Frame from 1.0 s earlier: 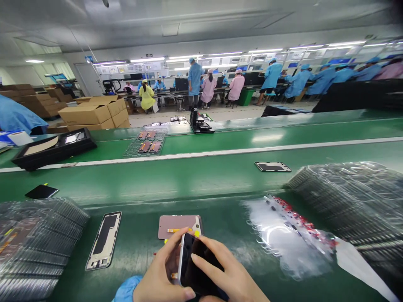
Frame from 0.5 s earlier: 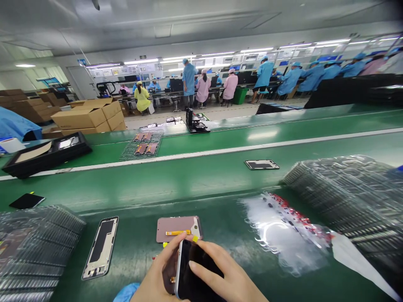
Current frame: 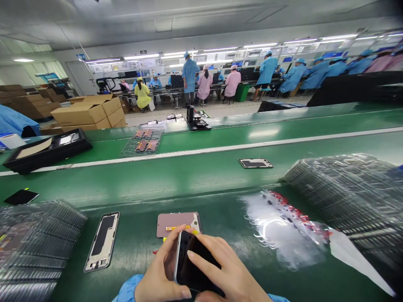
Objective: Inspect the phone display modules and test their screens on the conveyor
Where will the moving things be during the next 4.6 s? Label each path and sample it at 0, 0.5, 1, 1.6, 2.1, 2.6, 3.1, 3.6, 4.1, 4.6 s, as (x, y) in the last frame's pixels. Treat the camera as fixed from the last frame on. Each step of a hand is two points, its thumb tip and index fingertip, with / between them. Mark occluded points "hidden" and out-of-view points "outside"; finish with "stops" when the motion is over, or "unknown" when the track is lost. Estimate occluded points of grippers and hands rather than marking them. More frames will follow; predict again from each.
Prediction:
black-screen phone assembly with yellow tab: (196, 264) (188, 256) (192, 261) (189, 228) (196, 221) (199, 220) (199, 219) (200, 218) (201, 221) (198, 225)
left hand: (186, 301)/(184, 229) (166, 213)/(185, 214) (170, 215)/(187, 217) (180, 228)/(189, 222) (192, 259)/(187, 267) (191, 254)/(187, 267) (190, 253)/(187, 266) (193, 255)/(189, 267) (195, 258)/(191, 272) (178, 239)/(188, 240)
right hand: (197, 296)/(190, 255) (205, 250)/(199, 261) (207, 261)/(214, 268) (206, 252)/(195, 248) (211, 249)/(201, 241) (220, 245)/(201, 241) (214, 256)/(201, 242) (214, 251)/(201, 239) (219, 247)/(205, 242) (214, 251)/(203, 254)

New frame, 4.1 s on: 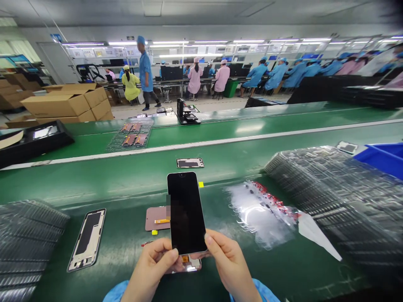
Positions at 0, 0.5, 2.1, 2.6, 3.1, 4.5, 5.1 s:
black-screen phone assembly with yellow tab: (186, 213) (184, 216) hidden outside stops
pink-backed phone display module: (158, 218) (158, 218) (163, 219) (162, 218) (209, 211) (183, 239) (175, 245)
white and black phone frame: (190, 163) (190, 163) (190, 163) (148, 168) (126, 171) (164, 252) (159, 242)
left hand: (180, 249)/(177, 262) (164, 232)/(174, 232) unknown
right hand: (204, 236)/(191, 232) (199, 240)/(189, 244) (167, 232)/(161, 220) (186, 220)/(174, 209) (218, 198)/(201, 196) (187, 264)/(178, 224) (174, 274)/(171, 231)

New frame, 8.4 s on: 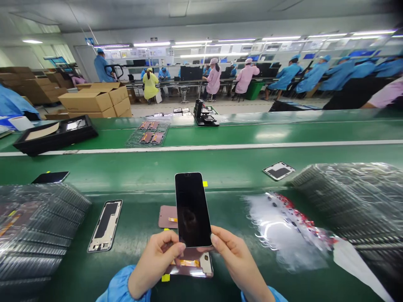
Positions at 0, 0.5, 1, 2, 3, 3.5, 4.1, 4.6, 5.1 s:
pink-backed phone display module: (193, 210) (195, 207) (167, 192) (46, 178) stops
pink-backed phone display module: (189, 262) (189, 262) (178, 258) (189, 228) (192, 262) (200, 268) (194, 262) (178, 222) (187, 220)
clear protective film with red tab: hidden hidden hidden hidden hidden hidden hidden (259, 267) (267, 215)
left hand: (187, 243)/(178, 255) (184, 240)/(177, 256) (160, 182)/(160, 181) (168, 235)/(163, 229) (192, 238)/(198, 232) (197, 255)/(197, 262) (191, 233)/(200, 246) (172, 197)/(173, 200) (178, 194)/(180, 196)
right hand: (210, 234)/(197, 226) (207, 236)/(195, 225) (187, 263)/(185, 237) (206, 253)/(196, 238) (202, 238)/(198, 241) (199, 236)/(196, 240) (196, 261)/(187, 253) (293, 227)/(285, 228) (273, 190)/(278, 192)

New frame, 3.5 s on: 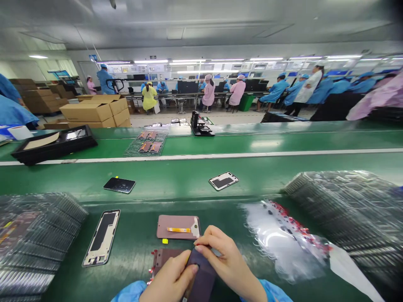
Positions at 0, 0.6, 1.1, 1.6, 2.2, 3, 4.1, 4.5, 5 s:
pink-backed phone display module: (200, 277) (195, 271) (180, 231) (191, 227) (238, 221) (239, 231) (197, 252) stops
white and black phone frame: (224, 180) (224, 180) (224, 180) (224, 180) (197, 179) (175, 212) (181, 246) stops
clear protective film with red tab: hidden hidden (257, 273) (265, 224) hidden hidden hidden hidden hidden
left hand: (197, 265)/(197, 272) (191, 241)/(200, 255) (172, 205)/(173, 209) (178, 202)/(179, 204) (202, 188)/(196, 181) (159, 205)/(155, 191) (192, 281)/(187, 225) stops
right hand: (199, 243)/(195, 248) (196, 269)/(187, 261) (285, 232)/(279, 233) (269, 198)/(274, 200) (243, 209)/(218, 206) (242, 216)/(220, 208) (194, 291)/(192, 241) (193, 295)/(191, 243) (193, 293)/(191, 244)

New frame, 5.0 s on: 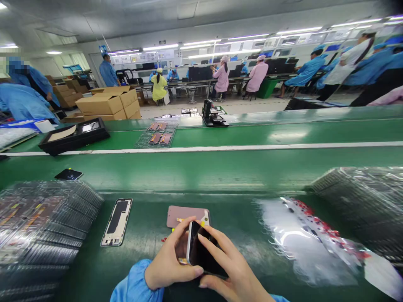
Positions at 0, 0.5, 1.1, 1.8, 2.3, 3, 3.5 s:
pink-backed phone display module: (207, 250) (204, 252) (203, 258) (194, 243) (204, 219) (206, 214) (203, 215)
white and black phone frame: (190, 243) (193, 245) (200, 246) hidden hidden hidden hidden
left hand: (203, 275)/(197, 219) (204, 282)/(197, 221) (202, 295)/(197, 225) (176, 208)/(188, 208) (192, 229)/(200, 233) (201, 242)/(191, 249) (195, 235)/(191, 248)
right hand: (202, 283)/(200, 237) (203, 284)/(200, 240) (203, 290)/(200, 244) (218, 247)/(201, 230) (220, 247)/(208, 231) (226, 239)/(211, 235) (220, 238)/(208, 231)

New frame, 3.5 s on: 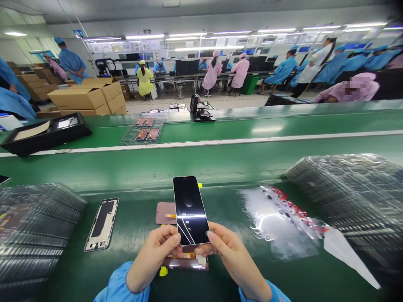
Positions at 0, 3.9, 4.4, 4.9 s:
pink-backed phone display module: (191, 211) (89, 175) stops
pink-backed phone display module: (186, 259) (193, 252) (181, 237) (174, 228)
right hand: (207, 232)/(195, 226) (191, 231)/(186, 229) unknown

